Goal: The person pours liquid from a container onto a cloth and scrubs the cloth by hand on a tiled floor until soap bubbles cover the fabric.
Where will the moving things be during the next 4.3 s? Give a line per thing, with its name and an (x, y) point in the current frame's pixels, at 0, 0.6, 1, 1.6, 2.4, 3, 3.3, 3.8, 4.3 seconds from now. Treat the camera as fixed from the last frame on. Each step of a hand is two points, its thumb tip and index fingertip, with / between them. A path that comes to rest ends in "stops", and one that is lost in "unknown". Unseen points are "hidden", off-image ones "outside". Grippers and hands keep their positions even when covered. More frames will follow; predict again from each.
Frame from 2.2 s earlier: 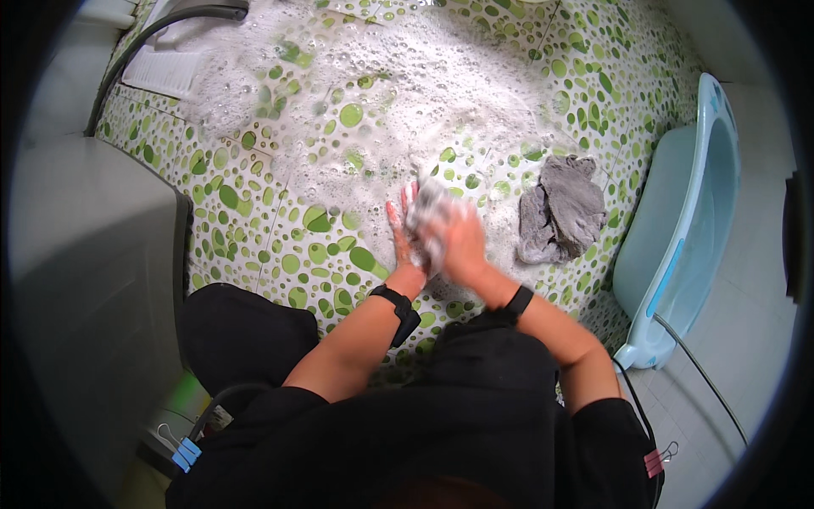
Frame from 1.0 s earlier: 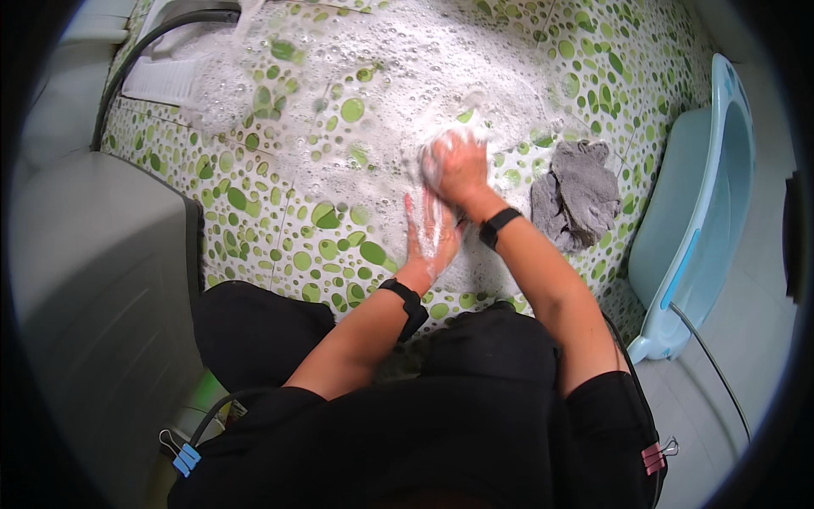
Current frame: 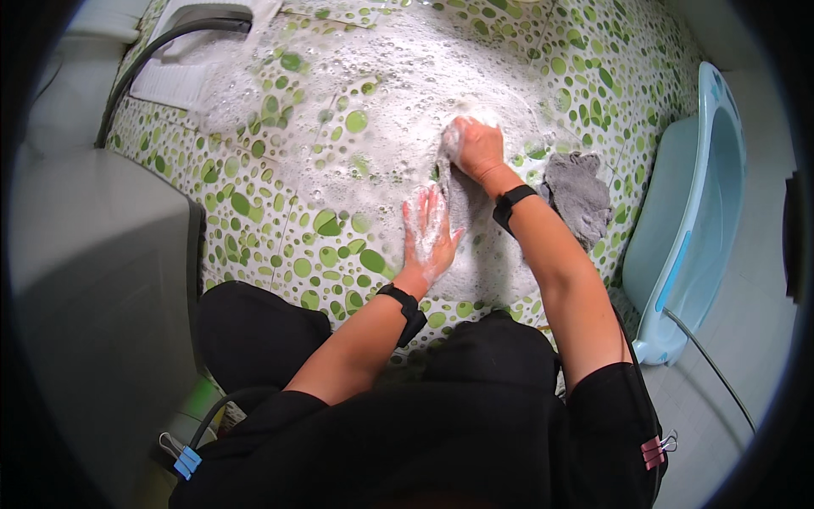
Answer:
gray cloth: (457, 176) (450, 213) (464, 167) (446, 176) (440, 195) (441, 224) (445, 177) (439, 218) (452, 160)
left hand: (462, 231)/(438, 195) (461, 235)/(447, 200) (455, 223)/(434, 189) (450, 233)/(432, 200) (451, 229)/(437, 199) (447, 237)/(447, 206) (450, 235)/(433, 205) (455, 239)/(452, 208) (448, 226)/(434, 191)
right hand: (450, 134)/(458, 129) (437, 222)/(445, 207) (466, 107)/(473, 118) (439, 164)/(448, 154) (437, 202)/(442, 196) (433, 250)/(427, 231) (432, 174)/(442, 158) (430, 232)/(422, 217) (442, 128)/(451, 123)

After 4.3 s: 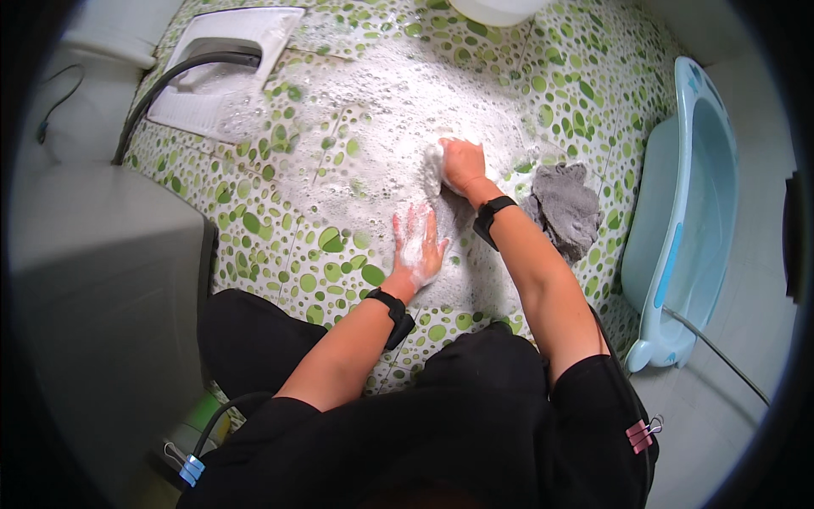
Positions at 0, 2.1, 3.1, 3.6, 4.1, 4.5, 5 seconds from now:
gray cloth: (444, 181) (430, 235) (427, 234) (454, 187) (440, 193) (450, 196) (439, 195)
left hand: (443, 243)/(429, 211) (448, 247)/(436, 221) (444, 255)/(439, 225) (431, 242)/(424, 205) (427, 245)/(427, 212) (427, 239)/(425, 208) (434, 238)/(426, 209)
right hand: (433, 152)/(442, 147) (419, 251)/(412, 235) (414, 239)/(424, 226) (458, 149)/(463, 142) (431, 195)/(442, 182) (426, 169)/(426, 166) (426, 201)/(434, 190)

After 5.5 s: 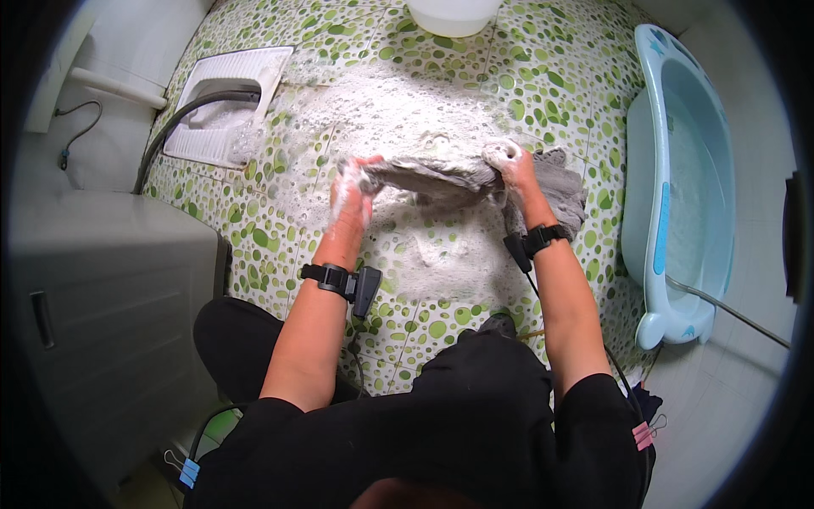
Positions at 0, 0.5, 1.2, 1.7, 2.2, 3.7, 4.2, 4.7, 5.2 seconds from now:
gray cloth: (432, 178) (434, 206) (462, 196) (427, 242) (439, 224) outside outside outside hidden
gray cloth: (558, 191) (558, 191) (558, 191) (558, 191) (558, 191) (558, 191) (542, 204) (482, 208) (466, 194)
left hand: (353, 157)/(367, 157) (382, 220)/(365, 205) (394, 228)/(382, 203) (443, 250)/(418, 215) (435, 236)/(427, 219) (370, 164)/(378, 161) (425, 203)/(425, 198) (441, 194)/(466, 203) (427, 198)/(421, 198)
right hand: (487, 151)/(489, 143) (508, 191)/(515, 175) (526, 149)/(536, 135) (415, 246)/(411, 234) (424, 230)/(428, 215) outside (569, 210)/(585, 203) (514, 195)/(510, 171) (523, 180)/(528, 170)

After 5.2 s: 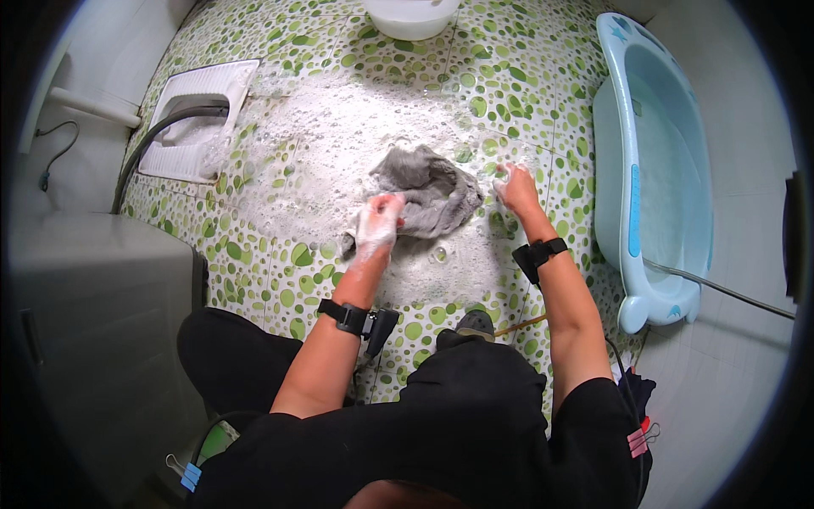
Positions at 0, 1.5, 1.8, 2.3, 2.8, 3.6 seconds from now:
gray cloth: (426, 193) (432, 181) (425, 171) (444, 146) (434, 195) (398, 236)
left hand: (386, 200)/(381, 202) (392, 158)/(432, 149) (412, 160)/(446, 148) (337, 113)/(326, 89) (388, 231)/(372, 229) (365, 236)/(388, 216)
right hand: (483, 174)/(487, 163) (454, 128)/(453, 115) (444, 103)/(438, 87) (552, 119)/(552, 83) (526, 166)/(532, 159) (395, 270)/(389, 250)

